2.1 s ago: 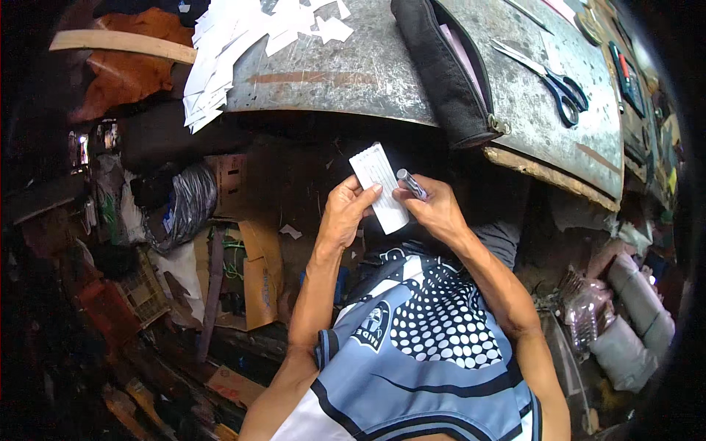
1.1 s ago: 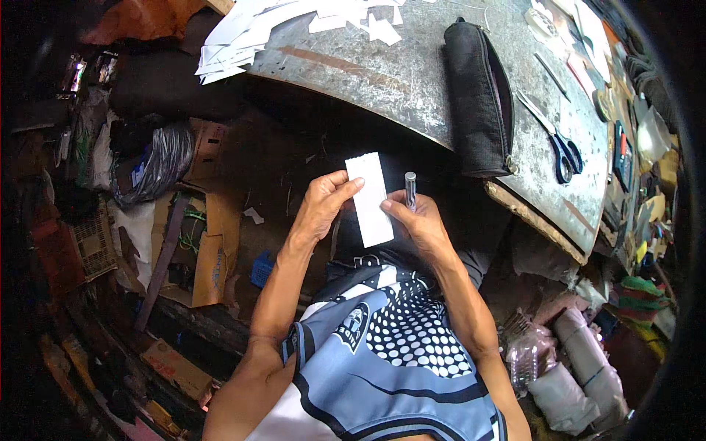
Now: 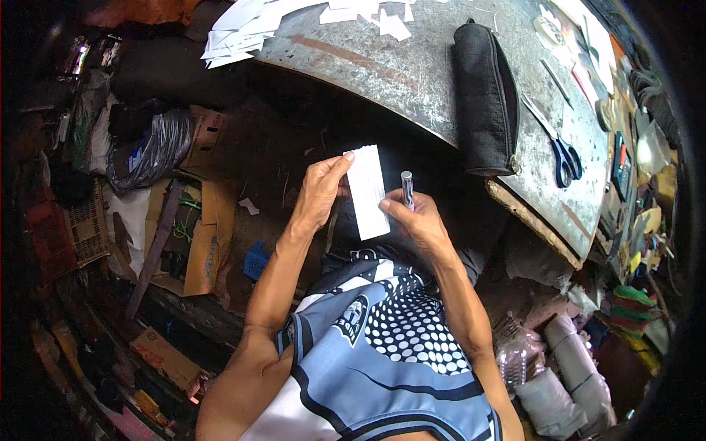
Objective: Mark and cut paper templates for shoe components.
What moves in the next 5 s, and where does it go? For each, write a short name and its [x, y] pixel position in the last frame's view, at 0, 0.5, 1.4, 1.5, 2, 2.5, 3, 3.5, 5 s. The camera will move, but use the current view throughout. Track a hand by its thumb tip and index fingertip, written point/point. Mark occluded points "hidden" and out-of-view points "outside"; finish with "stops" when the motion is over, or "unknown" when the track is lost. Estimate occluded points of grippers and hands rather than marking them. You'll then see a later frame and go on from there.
folded white paper slip: [367, 192] [370, 186] [419, 229] [429, 232] [519, 196] [514, 149] [514, 167] [512, 172] [517, 170]
marker with black cap: [407, 190] [409, 185] [456, 236] [457, 247] [542, 229] [508, 164] [517, 187] [508, 189] [513, 189]
black zippered pencil case: [487, 99] [487, 99] [487, 99] [487, 99] [492, 96] [486, 84] [489, 85] [485, 92] [486, 101]
left hand: [349, 155]/[364, 165] [370, 179]/[375, 177] [395, 200]/[421, 174] [417, 208]/[432, 193] [478, 174]/[493, 116] [459, 150]/[468, 106] [479, 156]/[487, 107] [469, 168]/[461, 111] [481, 129]/[471, 101]
right hand: [384, 203]/[383, 205] [386, 197]/[382, 202] [434, 234]/[435, 214] [444, 242]/[450, 217] [525, 223]/[534, 202] [526, 169]/[523, 143] [525, 185]/[525, 156] [520, 193]/[521, 162] [524, 195]/[529, 166]

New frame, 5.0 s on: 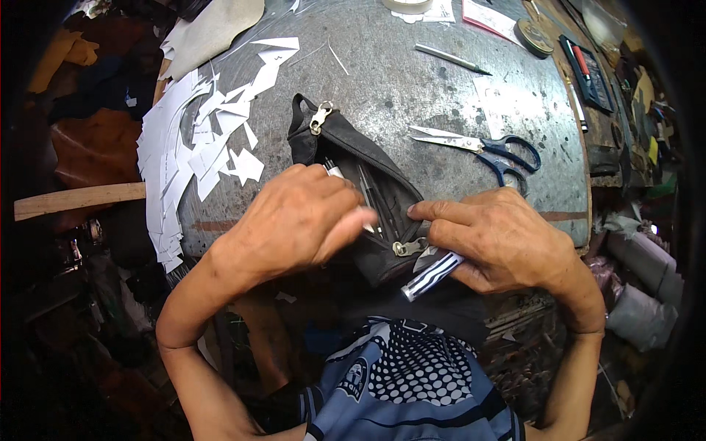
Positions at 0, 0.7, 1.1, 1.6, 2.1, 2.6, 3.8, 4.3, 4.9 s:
folded white paper slip: [426, 259] [418, 266] [418, 266] [412, 273] [377, 221] [346, 195] [353, 206] stops
marker with black cap: [432, 276] [421, 282] [421, 283] [421, 292] [366, 192] [344, 172] [442, 202] [559, 127] [543, 67]
black zippered pencil case: [362, 193] [358, 197] [361, 200] [355, 197] [347, 203] [351, 204] [355, 211] [361, 203] [361, 203]
thin black pen: hidden hidden hidden [328, 192] [259, 185] [244, 260] [319, 139] hidden hidden
left hand: [367, 237]/[346, 206] [360, 208]/[360, 172] [343, 215]/[339, 185] [279, 194]/[282, 172] [217, 187]/[220, 167] [154, 221]/[174, 216] [335, 105]/[294, 130] [353, 77]/[302, 83] [384, 29]/[361, 6]
right hand: [454, 267]/[444, 238] [444, 268]/[435, 241] [445, 266]/[432, 241] [448, 271]/[437, 248] [409, 195]/[408, 179] [378, 180]/[384, 160] [423, 220]/[416, 193] [528, 118]/[515, 128] [531, 59]/[517, 56]

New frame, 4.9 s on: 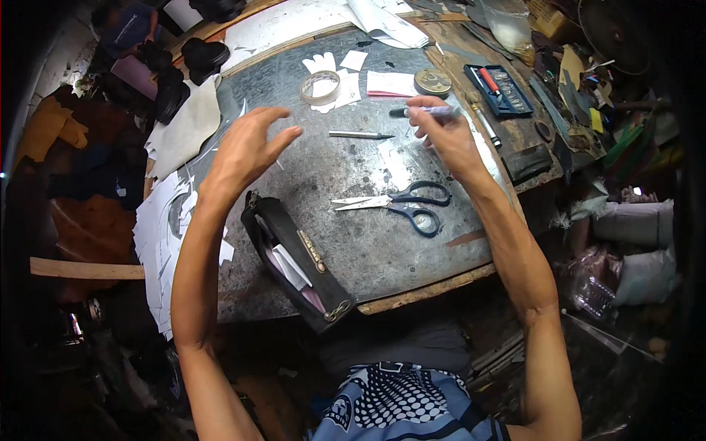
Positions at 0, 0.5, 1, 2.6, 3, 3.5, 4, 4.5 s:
marker with black cap: [425, 111] [406, 129] hidden [399, 139] stops
black zippered pencil case: [296, 262] [294, 262] [267, 248] [253, 260] stops
roll of clear tape: [321, 87] [321, 87] [321, 87] [355, 76] stops
left hand: [297, 130]/[282, 113] [301, 262]/[265, 224] [254, 261]/[247, 226] [329, 104]/[319, 87] [336, 102]/[319, 82] [339, 106]/[321, 85] unknown
right hand: [417, 108]/[411, 109] [403, 154]/[405, 122] [348, 104]/[340, 88] [356, 71]/[353, 64] [329, 31]/[331, 33] [308, 32]/[316, 34] [307, 26]/[325, 38] [310, 25]/[327, 40]

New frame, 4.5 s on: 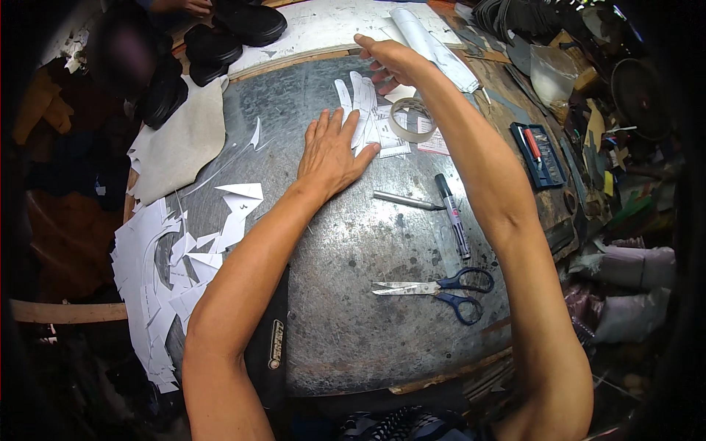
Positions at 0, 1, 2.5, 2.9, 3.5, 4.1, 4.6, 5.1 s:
silver craft knife: [407, 201] [407, 201] [405, 120] [395, 83] [396, 83] [367, 87] hidden hidden
bunch of long paper template strips: [359, 104] [359, 104] [359, 104] [359, 104] [359, 104] [346, 106] [334, 93] [428, 45]
right hand: [354, 38]/[364, 59] [355, 42]/[360, 63] [414, 119]/[407, 121] [409, 82]/[394, 75] [399, 84]/[389, 80] [370, 89]/[361, 82] [342, 100]/[358, 96] [391, 50]/[396, 64]

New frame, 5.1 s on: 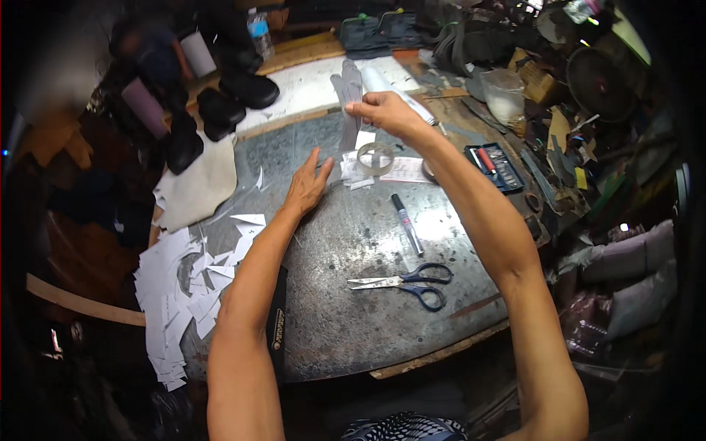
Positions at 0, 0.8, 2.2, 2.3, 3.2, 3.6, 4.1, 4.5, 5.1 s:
silver craft knife: hidden hidden [368, 293] [361, 299] [378, 298] [397, 287] [391, 273] [390, 281] [389, 279]
bunch of long paper template strips: [349, 105] [340, 260] [312, 282] [308, 281] [311, 271] [347, 295] [366, 315] stops
left hand: [330, 162]/[314, 149] [349, 268]/[356, 250] [325, 285]/[312, 257] [325, 285]/[313, 258] [324, 281]/[326, 268] [353, 305]/[336, 265] [370, 320]/[366, 283] [367, 317]/[372, 289] [369, 317]/[372, 285]
right hand: [342, 109]/[349, 118] [340, 258]/[342, 254] [355, 307]/[344, 293] [350, 310]/[338, 295] [363, 307]/[350, 292] [374, 294]/[370, 271] [386, 288]/[370, 276] [370, 303]/[367, 286] [377, 294]/[366, 288]

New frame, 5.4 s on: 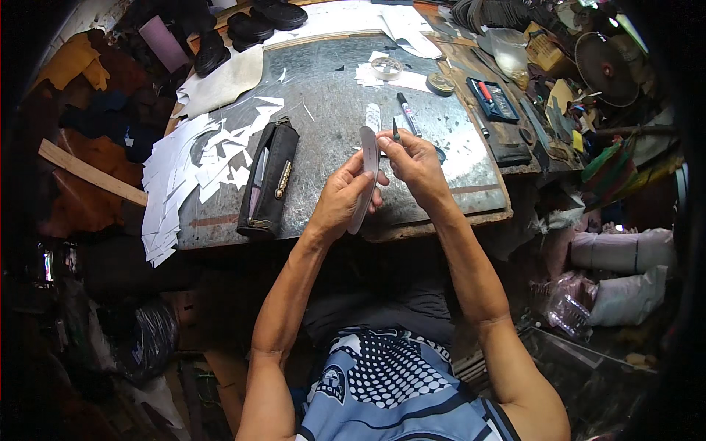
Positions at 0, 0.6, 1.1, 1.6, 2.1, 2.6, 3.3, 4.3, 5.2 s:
silver craft knife: [395, 130] [403, 121] [406, 115] [451, 107] [394, 135] [400, 144] [392, 159] [372, 157] [379, 137]
bunch of long paper template strips: [367, 172] [374, 174] [374, 172] [363, 168] [366, 175] [343, 125] [335, 136] [343, 147] [351, 153]
left hand: [372, 171]/[378, 148] [376, 173]/[382, 150] [374, 172]/[377, 150] [366, 168]/[370, 149] [367, 169]/[373, 149] [357, 140]/[358, 116] [347, 148]/[351, 126] [345, 149]/[361, 136] [348, 148]/[372, 145]
right hand: [383, 141]/[374, 146] [389, 130]/[383, 138] [392, 125]/[387, 131] [426, 109]/[417, 107] [377, 143]/[373, 142] [378, 138]/[373, 123] [372, 158]/[365, 141] [360, 152]/[354, 127] [370, 135]/[350, 111]

